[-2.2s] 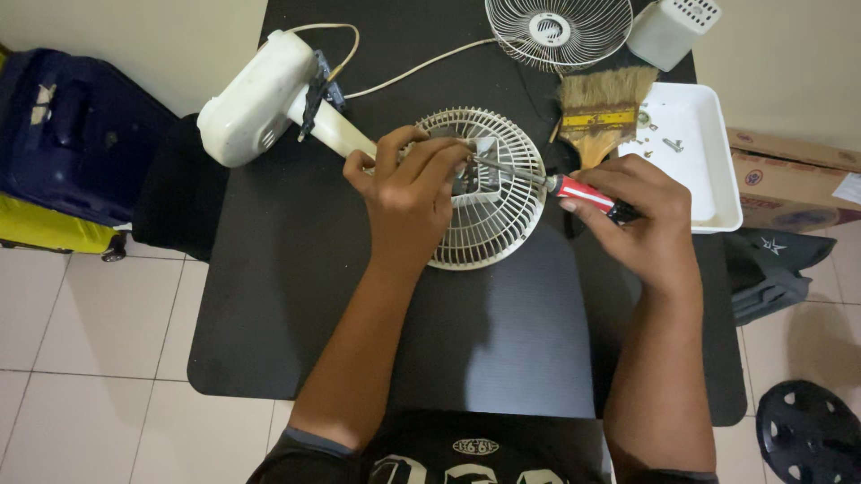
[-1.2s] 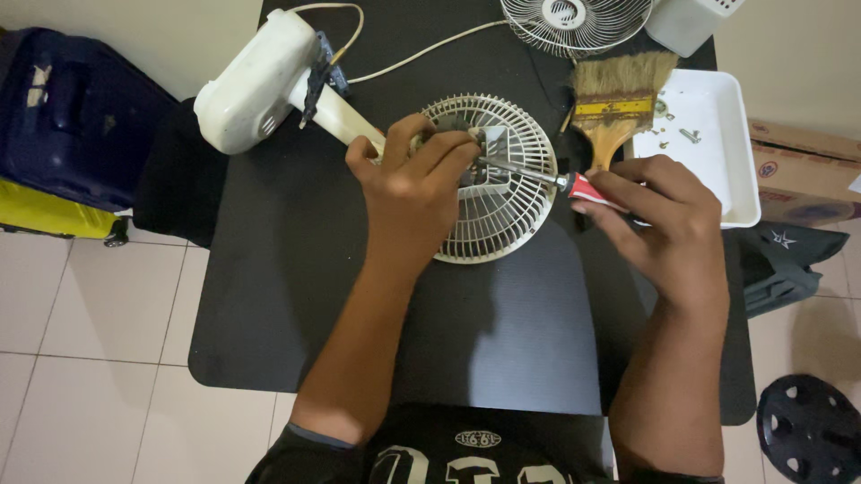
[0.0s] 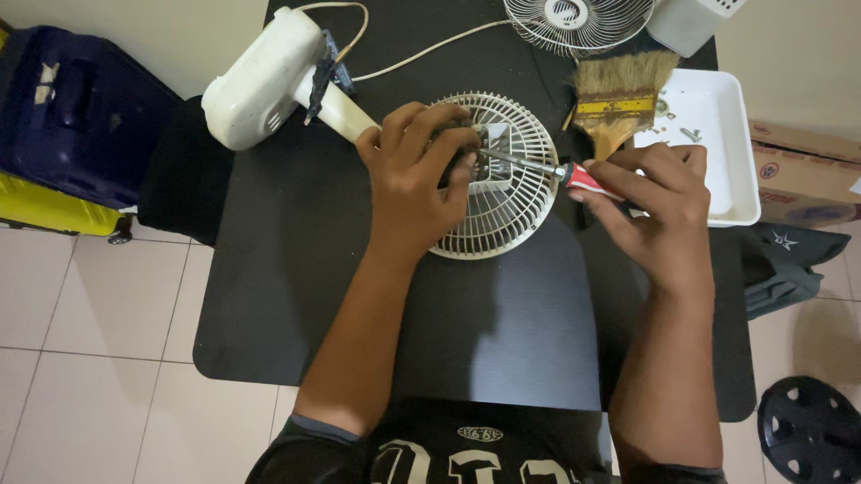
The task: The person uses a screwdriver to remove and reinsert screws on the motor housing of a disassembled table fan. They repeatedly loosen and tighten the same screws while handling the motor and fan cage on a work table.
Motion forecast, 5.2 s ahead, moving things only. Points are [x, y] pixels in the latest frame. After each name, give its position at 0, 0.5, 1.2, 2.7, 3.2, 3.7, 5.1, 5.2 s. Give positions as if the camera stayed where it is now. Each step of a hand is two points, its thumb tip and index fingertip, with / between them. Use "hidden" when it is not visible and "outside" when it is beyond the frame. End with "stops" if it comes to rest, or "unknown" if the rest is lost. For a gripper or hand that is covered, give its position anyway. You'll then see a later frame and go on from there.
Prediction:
left hand: [467, 156]/[469, 144] [470, 162]/[470, 141] [473, 161]/[471, 145] [473, 164]/[465, 140] [472, 164]/[464, 144] [472, 164]/[461, 120] [473, 172]/[470, 120] [471, 172]/[470, 120]
right hand: [574, 198]/[596, 174] [573, 193]/[591, 171] [585, 185]/[598, 163] [595, 187]/[621, 157] [618, 173]/[645, 151] [623, 150]/[634, 151] [620, 155]/[643, 146] [622, 164]/[648, 150]

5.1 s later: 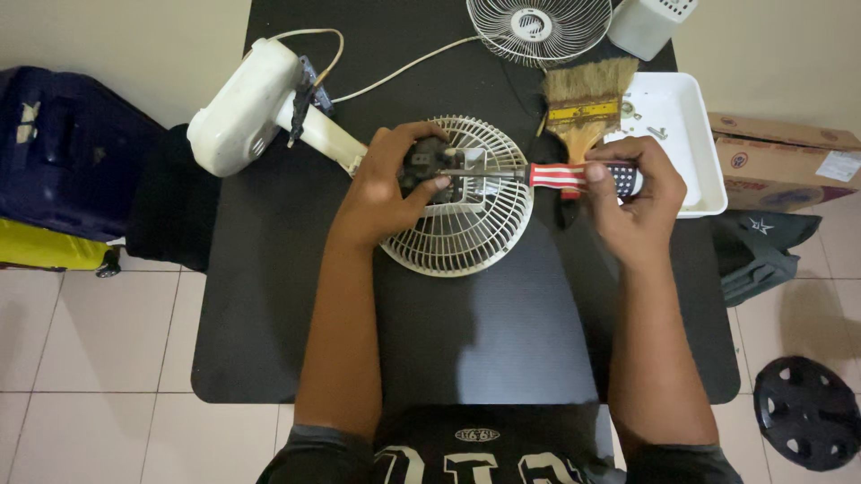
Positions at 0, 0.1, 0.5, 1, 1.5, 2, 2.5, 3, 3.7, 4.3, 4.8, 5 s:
right hand: [582, 159]/[603, 150] [584, 168]/[607, 153] [579, 178]/[609, 154] [581, 163]/[595, 162] [581, 178]/[595, 168] [576, 176]/[597, 164] [581, 165]/[593, 159] [578, 179]/[595, 167] [565, 181]/[574, 168] [568, 167]/[577, 160] [562, 189]/[579, 162] [566, 180]/[579, 163]

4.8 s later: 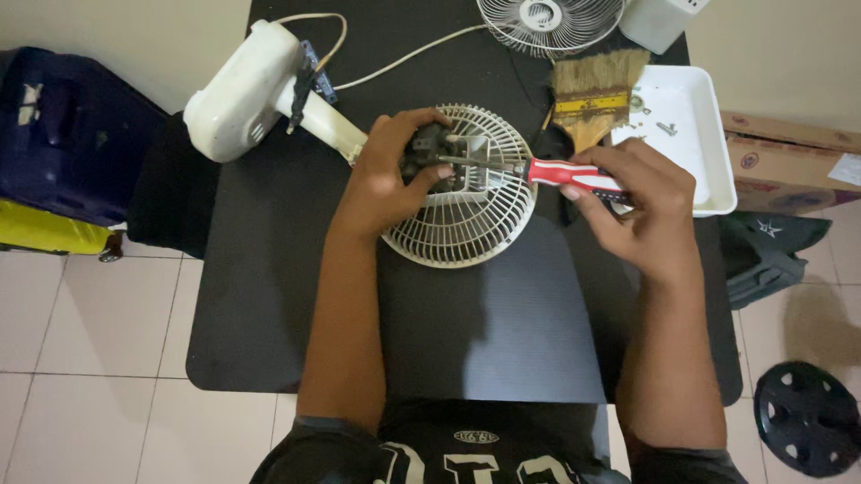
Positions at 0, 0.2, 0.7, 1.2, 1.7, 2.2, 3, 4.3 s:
flag-patterned screwdriver: [537, 171] [541, 173] [540, 176] [593, 105] [539, 142] hidden hidden hidden
left hand: [450, 174]/[443, 122] [453, 174]/[445, 123] [454, 174]/[443, 120] [446, 168]/[444, 122] [439, 147]/[428, 111] [337, 135]/[379, 117] [326, 137]/[367, 115] [291, 146]/[340, 117]
right hand: [570, 186]/[588, 159] [574, 177]/[587, 160] [580, 164]/[580, 182] [635, 129]/[616, 149] [557, 157]/[566, 151] [542, 165]/[547, 153] [461, 151]/[461, 141] [463, 150]/[465, 145]

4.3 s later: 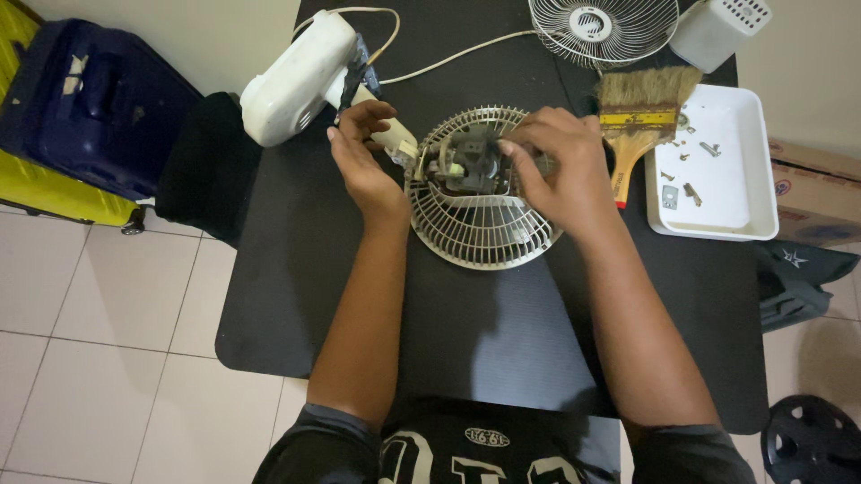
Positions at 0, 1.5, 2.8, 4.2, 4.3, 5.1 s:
white table fan with exposed motor and rear cage: [465, 160] [473, 162] [488, 155] [484, 150] stops
left hand: [334, 132]/[383, 107] [445, 139]/[455, 128] [576, 211]/[574, 204] [548, 181]/[559, 170] [548, 182]/[558, 171] [506, 171]/[514, 156]
right hand: [507, 149]/[509, 144] [508, 147]/[504, 142] [619, 167]/[624, 167] [548, 241]/[571, 211] [538, 241]/[566, 207] [563, 225]/[578, 193]

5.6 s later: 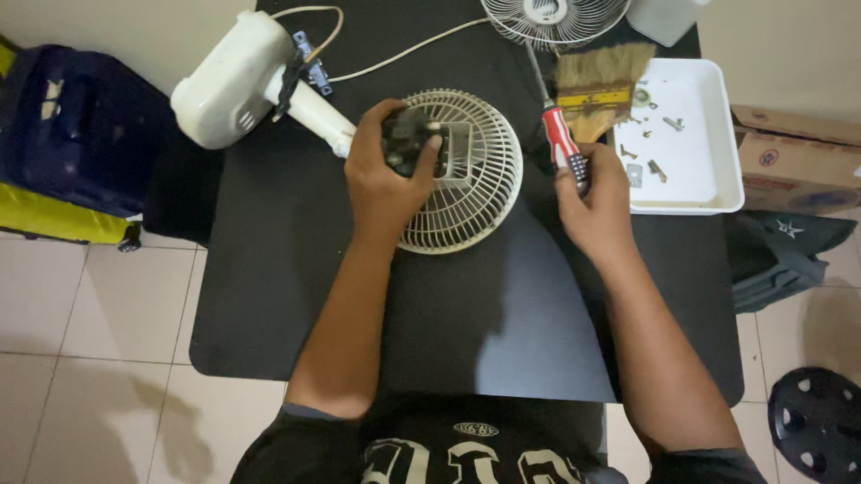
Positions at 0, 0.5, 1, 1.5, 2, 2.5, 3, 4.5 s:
flag-patterned screwdriver: [553, 117] [573, 111] [553, 120] [463, 176] [481, 154] [456, 158] [480, 165] [503, 155]
white table fan with exposed motor and rear cage: [409, 140] [420, 137] [348, 108] [343, 109] [343, 112] [342, 109] [349, 111] [367, 111]
left hand: [437, 139]/[400, 102] [444, 135]/[420, 103] [321, 95]/[314, 76] [318, 102]/[318, 82] [319, 102]/[322, 84] [319, 100]/[323, 83] [325, 99]/[327, 84] [348, 97]/[340, 79]
right hand: [564, 170]/[571, 156] [572, 164]/[564, 157] [540, 157]/[546, 163] [427, 252]/[464, 214] [444, 209]/[472, 189] [436, 209]/[464, 191] [487, 204]/[502, 185] [499, 208]/[519, 187]

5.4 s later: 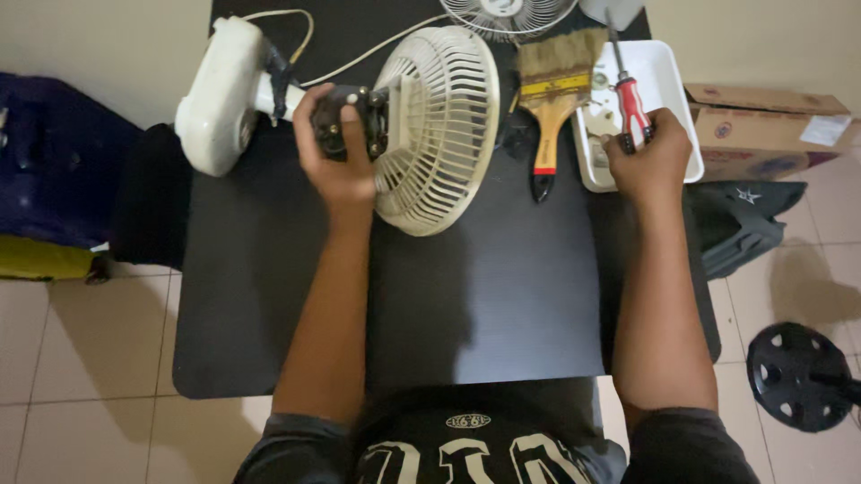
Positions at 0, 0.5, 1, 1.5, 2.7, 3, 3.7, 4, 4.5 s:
flag-patterned screwdriver: [627, 87] [615, 73] [561, 98] [538, 112] [520, 125] [528, 152] [516, 156] stops
white table fan with exposed motor and rear cage: [358, 122] [396, 131] [415, 152] [415, 152] [406, 140] [406, 139] [405, 132] stops
left hand: [348, 109]/[327, 88] [398, 121]/[376, 94] [425, 142]/[406, 114] [434, 150]/[401, 110] [424, 146]/[403, 103] [422, 144]/[398, 100] stops
right hand: [607, 138]/[640, 132] [591, 111]/[605, 120] [519, 149]/[539, 150] [504, 174]/[534, 168] [534, 155]/[544, 139] [547, 171]/[554, 157] [537, 173]/[543, 161] stops

